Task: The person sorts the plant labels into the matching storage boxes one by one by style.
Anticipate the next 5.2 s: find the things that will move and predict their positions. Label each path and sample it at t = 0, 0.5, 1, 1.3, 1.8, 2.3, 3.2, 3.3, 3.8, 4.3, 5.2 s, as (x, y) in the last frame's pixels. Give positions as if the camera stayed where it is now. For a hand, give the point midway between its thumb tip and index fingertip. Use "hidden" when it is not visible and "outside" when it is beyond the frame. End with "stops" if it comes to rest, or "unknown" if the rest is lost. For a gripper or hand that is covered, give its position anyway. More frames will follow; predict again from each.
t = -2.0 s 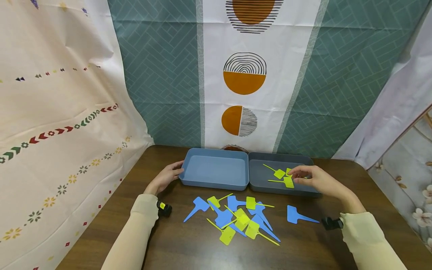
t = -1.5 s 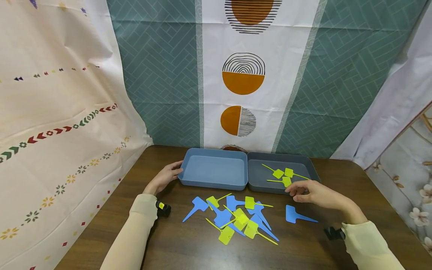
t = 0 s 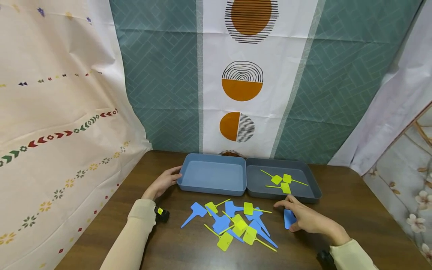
blue T-shaped plant label: (289, 219) (290, 219) (289, 215) (289, 212) (288, 206) (283, 185) (264, 169) (261, 168) (245, 166) (233, 173) (224, 184)
right hand: (279, 220) (281, 220) (282, 210) (283, 207) (283, 200) (279, 180) (260, 162) (257, 161) (241, 161) (228, 167) (220, 166)

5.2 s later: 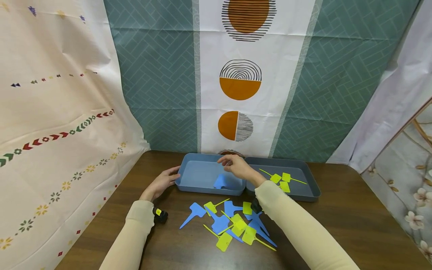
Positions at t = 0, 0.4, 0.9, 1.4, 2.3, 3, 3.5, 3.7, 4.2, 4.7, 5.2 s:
yellow-green plant label: (248, 208) (248, 208) (248, 208) (248, 208) (248, 208) (248, 208) (248, 209) (250, 210) (252, 210) (253, 203) (259, 198)
right hand: (219, 166) (224, 167) (231, 174) (243, 180) (252, 198) (249, 206) (245, 215) (244, 217) (246, 215) (248, 203) (255, 196)

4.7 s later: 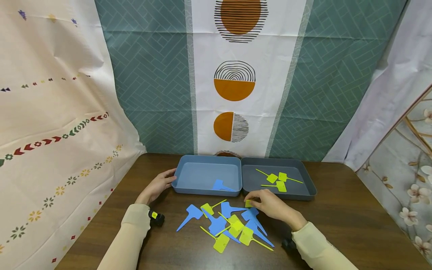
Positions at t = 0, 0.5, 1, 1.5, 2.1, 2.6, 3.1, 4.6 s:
yellow-green plant label: (249, 203) (255, 198) (266, 190) (274, 185) (279, 174) (282, 165) (276, 167) (265, 178)
right hand: (245, 204) (251, 196) (261, 188) (271, 182) (275, 172) (277, 162) (271, 163) (267, 165)

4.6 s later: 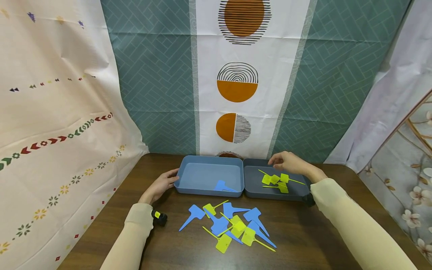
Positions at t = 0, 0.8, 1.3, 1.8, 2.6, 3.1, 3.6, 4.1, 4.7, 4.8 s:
right hand: (270, 166) (270, 179) (265, 185) (259, 195) (248, 213) (248, 216) (248, 217) (252, 218) (250, 215) (249, 214)

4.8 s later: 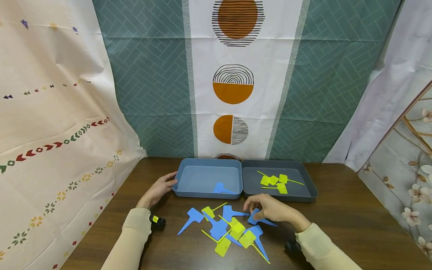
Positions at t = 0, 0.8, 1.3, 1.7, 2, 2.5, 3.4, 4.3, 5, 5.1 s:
blue T-shaped plant label: (255, 217) (256, 217) (255, 211) (255, 206) (254, 197) (245, 178) (231, 172) (220, 173) (221, 186) (221, 186)
right hand: (247, 216) (251, 217) (250, 211) (249, 205) (248, 195) (239, 176) (225, 169) (216, 171) stops

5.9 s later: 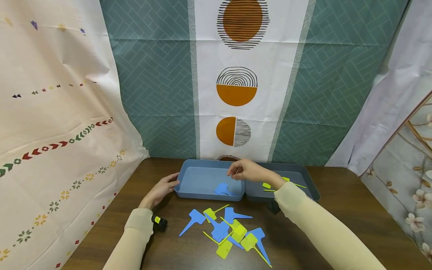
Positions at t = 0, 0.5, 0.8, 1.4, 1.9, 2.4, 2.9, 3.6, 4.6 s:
yellow-green plant label: (249, 242) (249, 242) (249, 242) (249, 242) (249, 242) (249, 241) (249, 236) (249, 228) (259, 206)
right hand: (228, 178) (236, 187) (242, 191) (249, 203) (247, 228) (245, 243) (245, 241) (242, 232) (253, 206)

